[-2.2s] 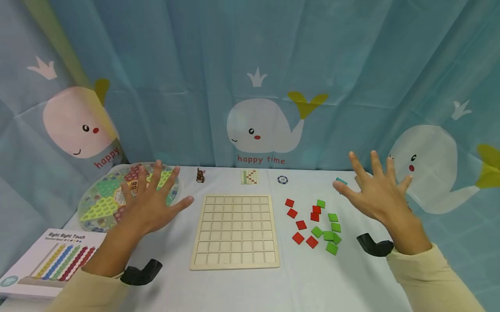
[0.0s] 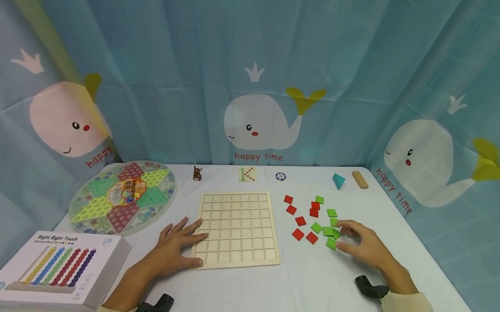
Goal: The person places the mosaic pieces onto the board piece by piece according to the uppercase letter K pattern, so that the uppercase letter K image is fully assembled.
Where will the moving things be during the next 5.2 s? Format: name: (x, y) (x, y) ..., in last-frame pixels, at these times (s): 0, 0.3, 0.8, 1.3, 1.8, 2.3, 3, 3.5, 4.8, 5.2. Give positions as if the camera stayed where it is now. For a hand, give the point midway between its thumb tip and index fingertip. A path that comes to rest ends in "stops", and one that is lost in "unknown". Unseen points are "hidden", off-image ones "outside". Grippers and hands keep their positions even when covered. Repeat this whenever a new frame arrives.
green square mosaic tile: (331, 244) (331, 244) (333, 241) (335, 238) (341, 229) (327, 212) (280, 194) (245, 190) (217, 198) (216, 198)
right hand: (332, 235) (331, 247) (331, 245) (333, 242) (339, 233) (325, 217) (276, 196) (242, 191) (212, 198) (211, 196)

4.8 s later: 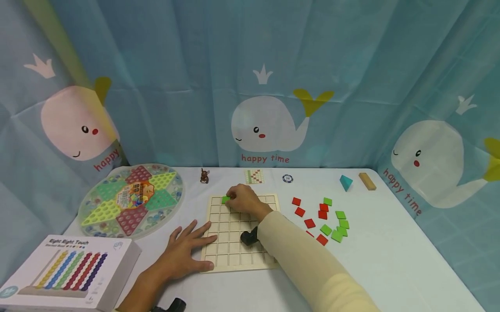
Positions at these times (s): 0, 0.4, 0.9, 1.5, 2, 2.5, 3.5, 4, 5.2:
green square mosaic tile: (327, 201) (327, 201) (327, 201) (327, 201) (327, 201) (327, 201) (333, 195) (330, 186) (285, 192)
right hand: (220, 201) (219, 198) (240, 187) (304, 190) (322, 185) (327, 193) (332, 198) (329, 188) (282, 194)

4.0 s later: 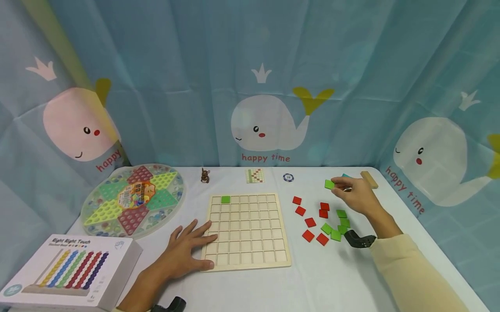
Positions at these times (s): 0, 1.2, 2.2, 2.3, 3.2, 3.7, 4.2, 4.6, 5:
green square mosaic tile: (330, 185) (283, 191) (237, 199) (234, 200) (225, 207) stops
right hand: (329, 187) (281, 193) (233, 200) (230, 201) (221, 208) (224, 203) (255, 198) (292, 203) (321, 213)

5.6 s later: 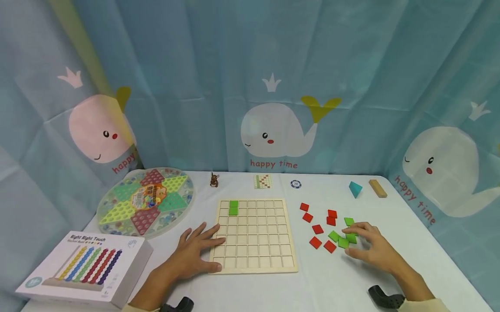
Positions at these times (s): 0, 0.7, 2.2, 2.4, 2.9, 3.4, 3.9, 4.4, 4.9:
green square mosaic tile: (344, 244) (346, 238) (311, 207) (297, 205) (272, 204) (250, 208) (239, 215) (234, 217) (233, 219)
right hand: (341, 243) (343, 241) (309, 209) (295, 208) (268, 207) (245, 210) (234, 217) (228, 219) (227, 220)

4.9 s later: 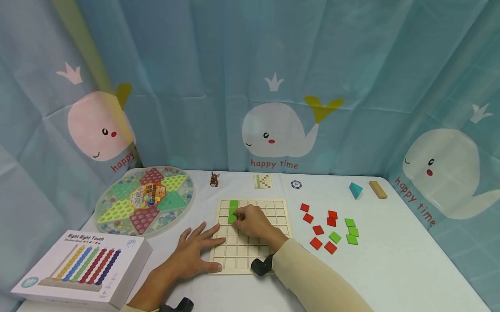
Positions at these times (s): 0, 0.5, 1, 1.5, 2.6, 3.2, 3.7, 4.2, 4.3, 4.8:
green square mosaic tile: (335, 237) (335, 237) (335, 237) (335, 237) (336, 237) (337, 230) (342, 225) (340, 219) (336, 219) (312, 216)
right hand: (227, 220) (237, 212) (278, 210) (320, 221) (332, 238) (335, 234) (339, 227) (336, 221) (333, 220) (308, 219)

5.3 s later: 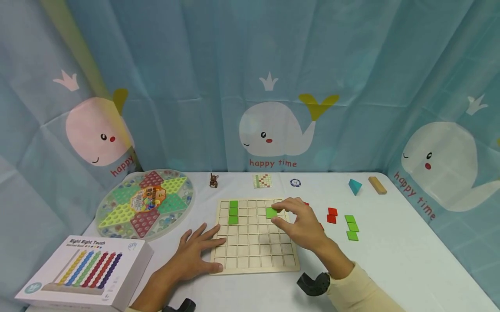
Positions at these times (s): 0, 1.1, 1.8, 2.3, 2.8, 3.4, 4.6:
green square mosaic tile: (272, 212) (233, 228) stops
right hand: (267, 215) (227, 229) (243, 221) (289, 217) (332, 209) (346, 210) (350, 219)

